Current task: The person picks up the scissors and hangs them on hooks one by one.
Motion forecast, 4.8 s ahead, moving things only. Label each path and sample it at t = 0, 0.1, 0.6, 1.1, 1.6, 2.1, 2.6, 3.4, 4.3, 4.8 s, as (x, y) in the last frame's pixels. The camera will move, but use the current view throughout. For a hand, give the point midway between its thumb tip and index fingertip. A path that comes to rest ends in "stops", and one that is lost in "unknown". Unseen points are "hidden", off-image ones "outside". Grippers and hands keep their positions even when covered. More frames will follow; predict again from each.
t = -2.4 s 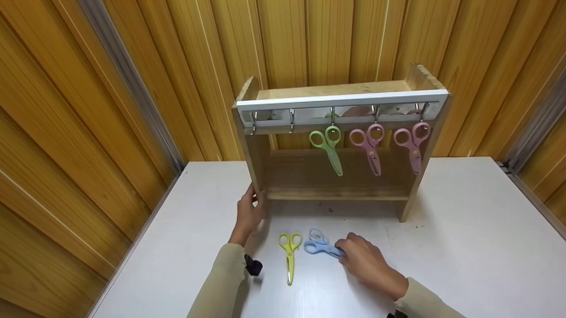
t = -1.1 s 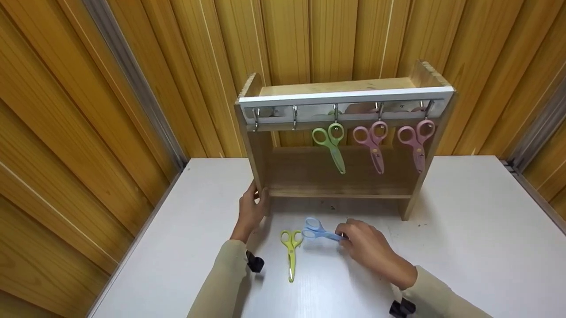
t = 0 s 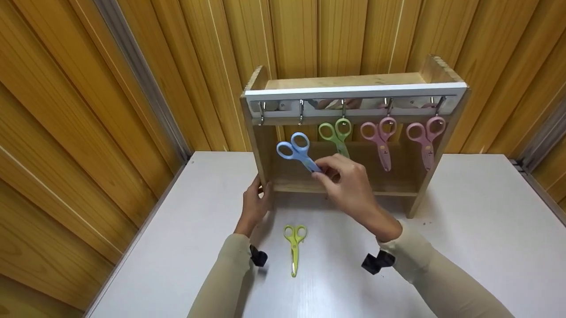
blue scissors: (301, 155) (299, 152) (299, 142) stops
right hand: (318, 175) (314, 172) (310, 164) (309, 164) (311, 165) (312, 168) (311, 171) (311, 172) (299, 228) (292, 252)

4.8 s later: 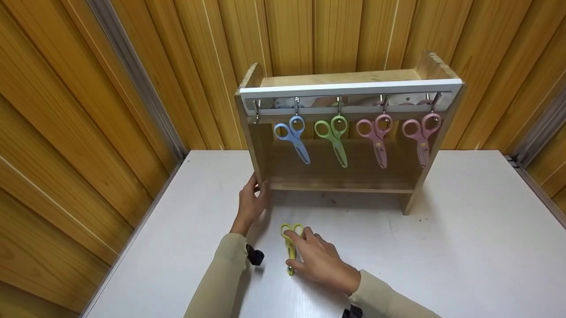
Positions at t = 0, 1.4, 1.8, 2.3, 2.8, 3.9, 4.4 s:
yellow scissors: (291, 246) (287, 242) (286, 243) (286, 243) (293, 241) (299, 223) (291, 197)
right hand: (289, 250) (310, 258) (310, 253) (311, 255) (319, 254) (326, 232) (319, 207)

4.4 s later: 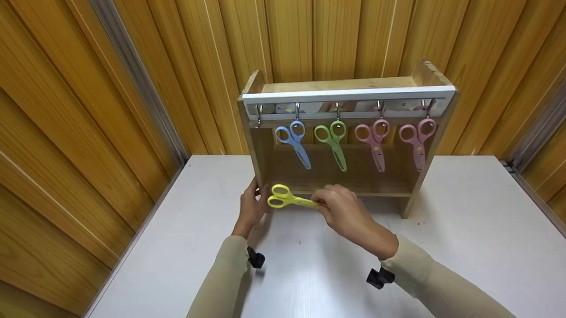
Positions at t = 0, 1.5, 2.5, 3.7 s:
yellow scissors: (291, 200) (263, 147) stops
right hand: (318, 210) (282, 169) stops

